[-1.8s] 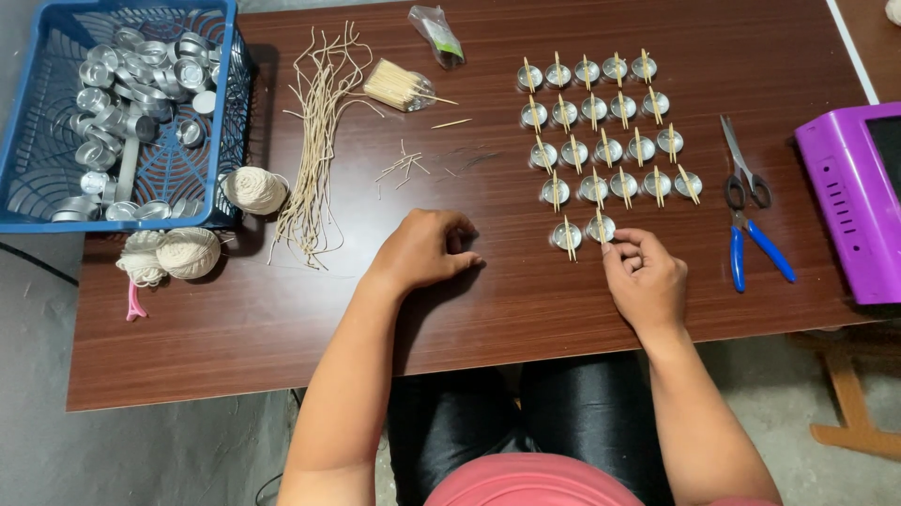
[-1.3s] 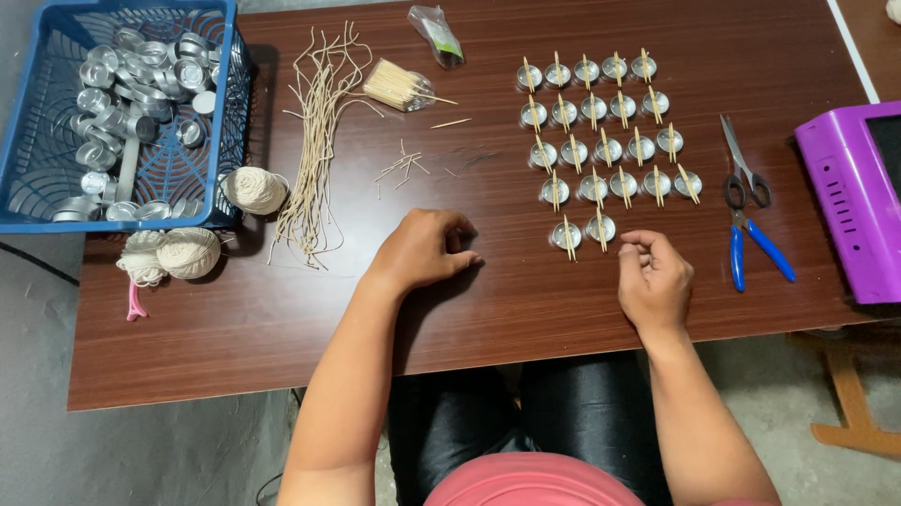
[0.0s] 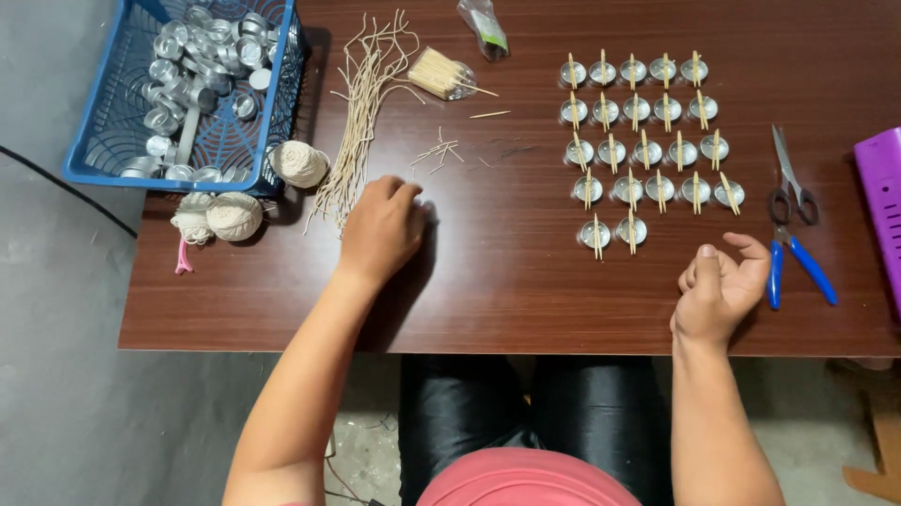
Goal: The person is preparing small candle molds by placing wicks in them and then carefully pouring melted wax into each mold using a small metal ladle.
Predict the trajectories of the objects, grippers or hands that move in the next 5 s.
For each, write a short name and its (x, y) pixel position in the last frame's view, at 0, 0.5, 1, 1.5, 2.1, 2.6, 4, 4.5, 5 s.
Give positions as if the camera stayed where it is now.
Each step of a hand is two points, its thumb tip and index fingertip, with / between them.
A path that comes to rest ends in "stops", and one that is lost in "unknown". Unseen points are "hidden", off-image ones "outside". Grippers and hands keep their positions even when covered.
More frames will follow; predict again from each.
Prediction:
single wooden toothpick: (490, 114) (490, 114) (490, 114) (490, 114) (487, 112) (482, 112) (477, 110) (472, 100) (468, 86)
bunch of short stick offcuts: (439, 150) (451, 146) (450, 145) (452, 141) (447, 143) (446, 143) (442, 134) (427, 130) (435, 134)
left hand: (422, 205)/(417, 196) (434, 162)/(436, 168) (455, 160)/(436, 135) (452, 157)/(446, 136) (456, 160)/(450, 132) (453, 160)/(450, 134) (450, 146)/(451, 125) (445, 148)/(433, 115) (448, 146)/(441, 134)
right hand: (712, 251)/(728, 244) (698, 250)/(718, 243) (575, 212)/(579, 183) (491, 163)/(492, 142) (523, 143)/(513, 134) (513, 134)/(509, 129) (499, 112)/(497, 105) (498, 100)/(496, 90) (509, 100)/(506, 88)

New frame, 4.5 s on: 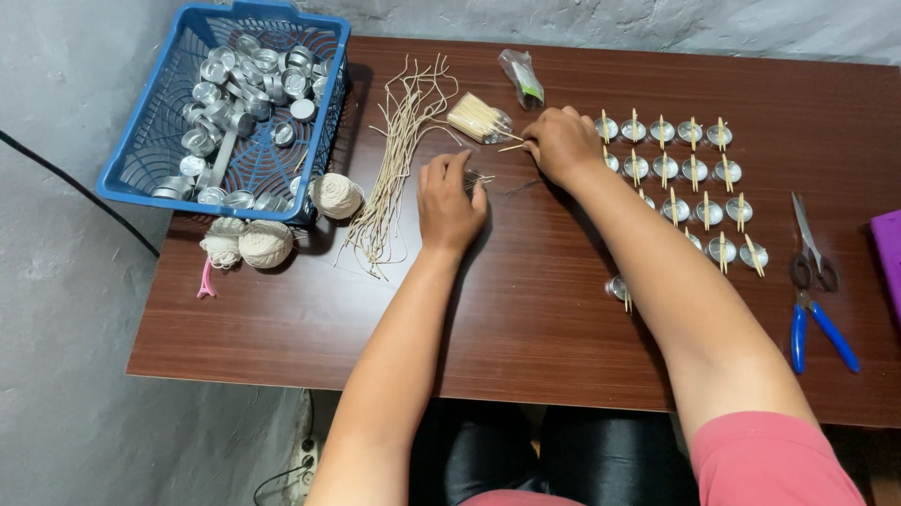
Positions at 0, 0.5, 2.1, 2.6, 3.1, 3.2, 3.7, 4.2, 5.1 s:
single wooden toothpick: (512, 148) (516, 138) (546, 138) stops
bunch of short stick offcuts: (480, 179) (484, 181) (506, 181) stops
left hand: (478, 189)/(470, 157) (479, 187)/(473, 175) (511, 326)/(483, 335) (488, 327)/(465, 338) (487, 328)/(460, 341) (483, 327)/(457, 340) (485, 326)/(458, 339) (487, 326)/(459, 340) (492, 328)/(468, 339)

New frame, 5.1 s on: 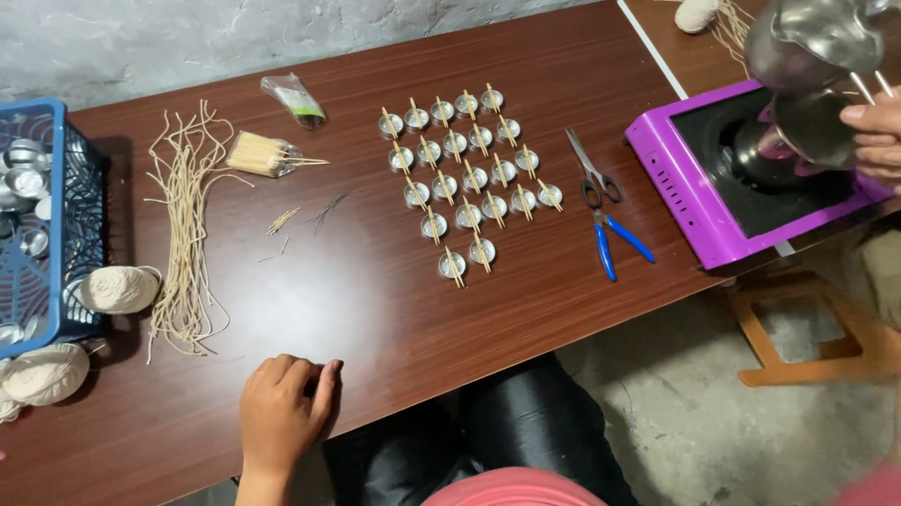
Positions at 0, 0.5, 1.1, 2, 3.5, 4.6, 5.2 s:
small metal pouring ladle: (816, 39) (583, 48) (537, 61) (513, 71) (507, 74) (496, 67) (487, 67)
right hand: (842, 110)/(885, 134) (627, 99)/(649, 103) (585, 109)/(601, 108) (565, 116)/(579, 115) (562, 118)/(580, 115) (556, 110)/(574, 108) (547, 109)/(564, 108)

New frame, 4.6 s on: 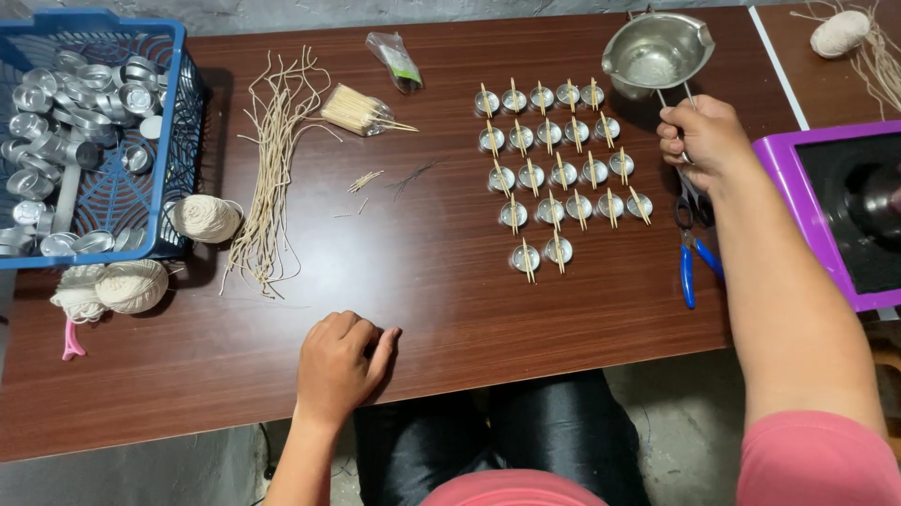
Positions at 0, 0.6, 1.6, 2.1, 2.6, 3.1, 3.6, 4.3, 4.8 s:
small metal pouring ladle: (657, 53) (648, 51) (648, 53) (649, 51) (631, 46) (623, 47) (622, 46) (619, 42) (597, 43)
right hand: (663, 115)/(684, 116) (653, 112)/(674, 114) (654, 112)/(674, 112) (658, 108)/(678, 109) (640, 107)/(662, 107) (633, 108)/(651, 107) (632, 107)/(650, 106) (634, 101)/(654, 101) (613, 104)/(631, 103)

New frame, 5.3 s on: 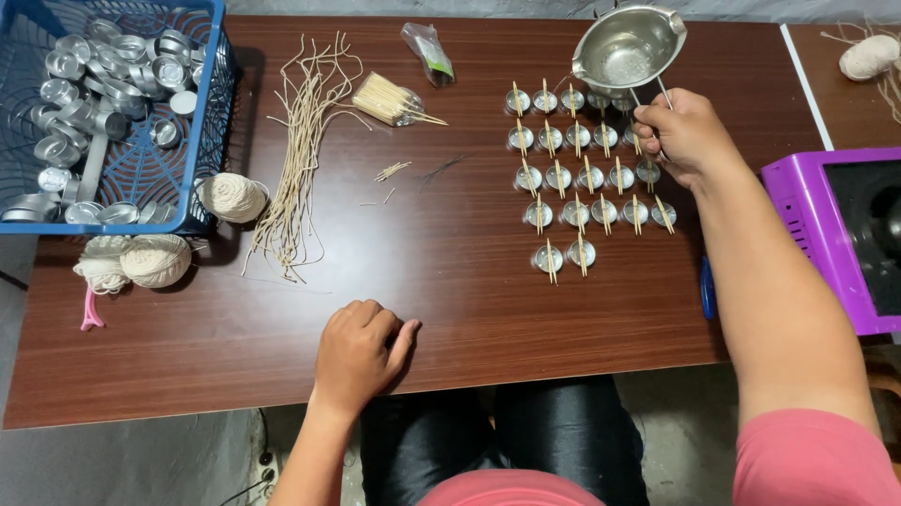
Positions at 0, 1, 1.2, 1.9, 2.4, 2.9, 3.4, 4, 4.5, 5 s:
small metal pouring ladle: (629, 48) (632, 46) (632, 48) (604, 42) (595, 42) (596, 43) (599, 47) (722, 74) (727, 102) (722, 107)
right hand: (640, 111)/(657, 112) (642, 110)/(659, 109) (644, 108)/(663, 108) (616, 105)/(634, 103) (610, 105)/(630, 104) (609, 105)/(628, 104) (617, 103)/(636, 103) (735, 142)/(762, 145) (732, 164)/(755, 167) (724, 167)/(744, 169)

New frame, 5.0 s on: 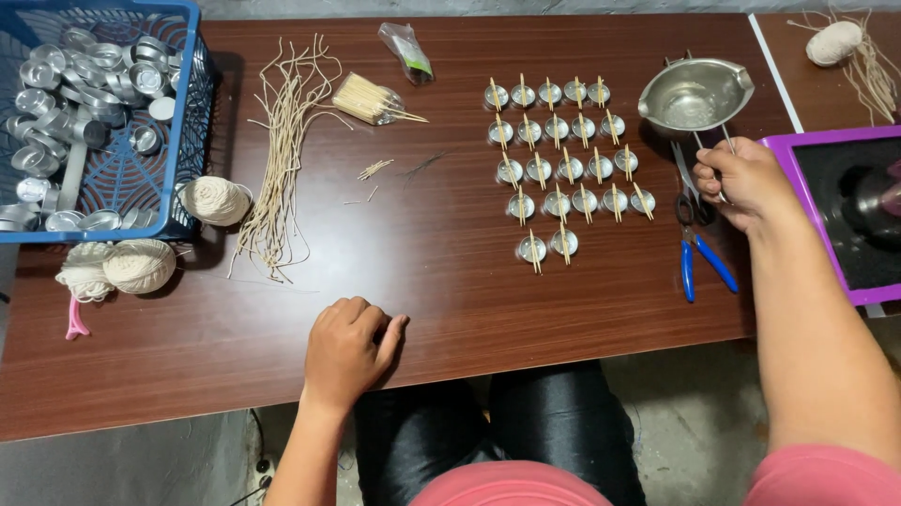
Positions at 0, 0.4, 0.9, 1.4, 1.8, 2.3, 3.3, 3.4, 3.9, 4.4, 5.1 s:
small metal pouring ladle: (694, 96) (692, 95) (690, 94) (690, 92) (690, 94) (686, 90) (667, 85) (667, 85) (667, 86) (669, 82) (644, 80)
right hand: (700, 154)/(719, 155) (696, 154)/(715, 155) (695, 154)/(715, 154) (696, 151)/(716, 152) (694, 151)/(717, 153) (694, 150)/(716, 150) (677, 147)/(698, 147) (677, 148)/(699, 148) (678, 148)/(700, 148) (679, 143)/(702, 145) (658, 143)/(680, 144)

